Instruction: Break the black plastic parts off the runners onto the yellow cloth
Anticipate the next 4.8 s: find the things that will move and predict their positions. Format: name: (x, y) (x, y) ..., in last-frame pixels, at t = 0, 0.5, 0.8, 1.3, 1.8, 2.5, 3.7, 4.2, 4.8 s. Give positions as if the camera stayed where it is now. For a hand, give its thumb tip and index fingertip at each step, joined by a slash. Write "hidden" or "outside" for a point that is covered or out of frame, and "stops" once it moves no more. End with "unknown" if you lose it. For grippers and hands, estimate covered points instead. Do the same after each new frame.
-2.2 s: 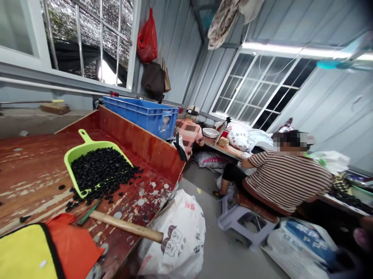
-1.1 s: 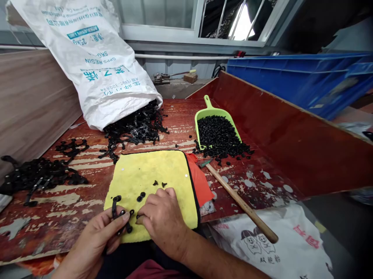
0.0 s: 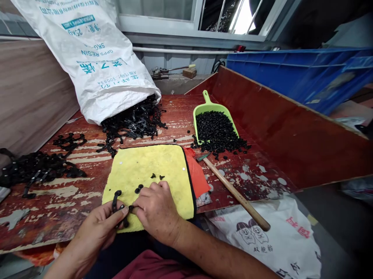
wooden-handled hammer with green head: (231, 188) (231, 188) (231, 188) (231, 188) (231, 188) (228, 177) (163, 213) (214, 177) (223, 185)
black branched plastic runner: (120, 208) (121, 207) (117, 210) (121, 209) (121, 208) (120, 209) (117, 210) (117, 210) (110, 220)
left hand: (130, 206)/(126, 212) (133, 213)/(127, 213) (126, 207)/(117, 210) (132, 211)/(126, 213) (134, 208)/(127, 210) (132, 202)/(125, 209) (132, 207)/(124, 212) (125, 206)/(123, 212) (116, 216)/(113, 222)
right hand: (135, 209)/(138, 211) (134, 209)/(138, 211) (136, 209)/(136, 209) (136, 208)/(137, 210) (140, 206)/(139, 199) (229, 182)/(227, 179) (168, 218)/(153, 197) (212, 176)/(207, 166) (133, 210)/(133, 210)

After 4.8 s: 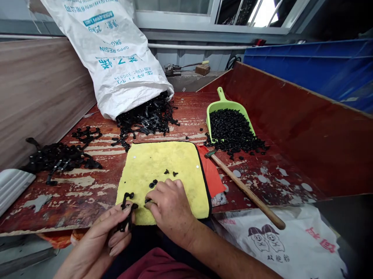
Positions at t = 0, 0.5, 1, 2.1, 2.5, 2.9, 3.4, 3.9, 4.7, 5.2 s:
wooden-handled hammer with green head: (241, 185) (241, 185) (241, 185) (241, 185) (241, 185) (241, 185) (241, 185) (241, 185) (206, 203) (187, 208)
black branched plastic runner: (128, 212) (136, 203) stops
left hand: (134, 207)/(129, 213) (146, 198)/(141, 206) (145, 198)/(141, 204) (143, 200)/(137, 202) (142, 197)/(139, 203) (144, 197)/(139, 205) (146, 198)/(140, 204) (148, 197)/(140, 203) (148, 198)/(141, 204) (148, 195)/(141, 200)
right hand: (148, 204)/(148, 204) (148, 203)/(148, 202) (148, 202)/(148, 202) (149, 202)/(150, 203) (150, 203)/(148, 203) (150, 203)/(148, 204) (150, 203)/(149, 204) (197, 179)/(193, 175) (213, 212)/(198, 193) (194, 215)/(179, 197)

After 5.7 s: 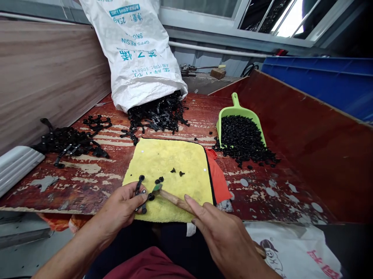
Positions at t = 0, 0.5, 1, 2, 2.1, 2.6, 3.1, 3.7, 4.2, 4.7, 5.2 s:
wooden-handled hammer with green head: (195, 212) (189, 211) (228, 188) (241, 195) (241, 195) (241, 195) (239, 190) (188, 211) (189, 209) (193, 211) (188, 211)
left hand: (155, 191)/(146, 195) (153, 193)/(143, 196) (146, 191)/(142, 195) (149, 191)/(144, 196) stops
right hand: (201, 218)/(186, 196) (197, 217)/(183, 196) (228, 190)/(223, 178) (151, 197)/(151, 197) (151, 197)/(152, 197) (188, 185)/(186, 179) (233, 195)/(228, 181) (198, 219)/(185, 194) (199, 220)/(186, 193) (200, 220)/(187, 193) (196, 221)/(183, 195)

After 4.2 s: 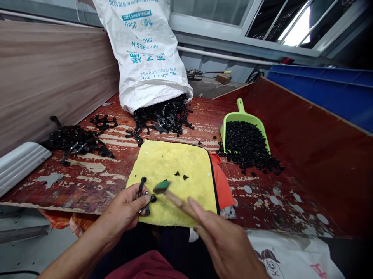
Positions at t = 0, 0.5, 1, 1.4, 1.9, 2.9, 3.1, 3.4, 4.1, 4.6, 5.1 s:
wooden-handled hammer with green head: (195, 215) (199, 217) (194, 217) (234, 197) (242, 192) (251, 197) stops
black branched plastic runner: (145, 196) (144, 197) (144, 196) (143, 198) (140, 201) (137, 198) (137, 197) (136, 200) (156, 184) (150, 187) (151, 186)
small black round plastic pin: (162, 184) (162, 184) (162, 184) (162, 184) (162, 184) (162, 184) (162, 184) (162, 184) (161, 195) (156, 190) (156, 190)
left hand: (158, 194)/(149, 198) (157, 194)/(147, 200) (156, 194)/(148, 200) (154, 194)/(146, 200) (144, 200)/(139, 201) unknown
right hand: (204, 227)/(192, 198) (204, 227)/(192, 199) (201, 228)/(188, 200) (234, 199)/(225, 182) (233, 187)/(236, 176) (234, 190)/(226, 190) (249, 182)/(241, 176) (171, 185)/(169, 183) (166, 194)/(168, 197) (161, 193)/(162, 192) (161, 191)/(162, 191)

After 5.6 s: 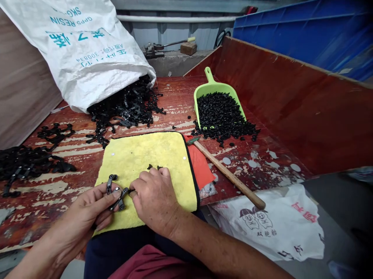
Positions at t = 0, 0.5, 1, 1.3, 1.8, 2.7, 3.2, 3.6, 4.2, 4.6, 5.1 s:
wooden-handled hammer with green head: (225, 171) (225, 171) (225, 171) (223, 169) (184, 205) (162, 200) (183, 190) (180, 192) (183, 193) (182, 194) (171, 190)
black branched plastic runner: (115, 193) (117, 194) (118, 193) (117, 192) (117, 194) (116, 193) (105, 196) (107, 186) (118, 178) stops
small black round plastic pin: (126, 191) (128, 192) (131, 192) (128, 192) (126, 194) (125, 193) (121, 182) (123, 175) (131, 168) (133, 169) hidden
left hand: (126, 194)/(122, 196) (130, 193)/(124, 197) (130, 189)/(122, 193) (128, 188)/(121, 193) (128, 189)/(120, 193) (128, 189)/(122, 193) (109, 187)/(109, 184) (124, 182)/(111, 179) (134, 174)/(120, 171) stops
right hand: (133, 192)/(135, 193) (132, 192)/(135, 192) (161, 178)/(156, 169) (219, 166)/(224, 166) (196, 210)/(181, 197) (173, 204)/(157, 185) (184, 192)/(178, 174) (183, 196)/(173, 178) (184, 197)/(172, 178) (184, 197)/(172, 178) (178, 192)/(163, 174)

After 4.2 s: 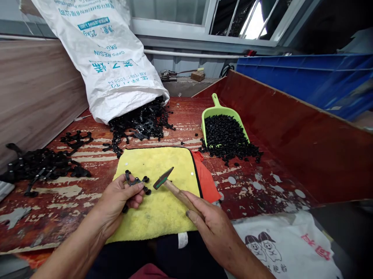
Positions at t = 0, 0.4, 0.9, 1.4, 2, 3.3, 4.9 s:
wooden-handled hammer with green head: (194, 208) (193, 209) (184, 203) (186, 201) (192, 200) (185, 209) (241, 169)
black branched plastic runner: (133, 187) (135, 186) (135, 185) (134, 185) (133, 193) (105, 210) hidden
small black round plastic pin: (146, 179) (148, 179) hidden hidden (146, 189) (121, 196) hidden
small black round plastic pin: (148, 191) (148, 191) (148, 191) (148, 191) (144, 201) (123, 212) hidden
left hand: (148, 184)/(135, 181) (150, 183)/(136, 181) (148, 183)/(136, 181) (147, 182)/(136, 181) (139, 186)/(136, 192) (111, 205)/(108, 205) (95, 146)/(92, 145)
right hand: (192, 212)/(181, 192) (192, 212)/(182, 192) (188, 207)/(174, 187) (188, 207)/(177, 186) (193, 204)/(182, 182) (190, 208)/(180, 185) (186, 199)/(176, 191)

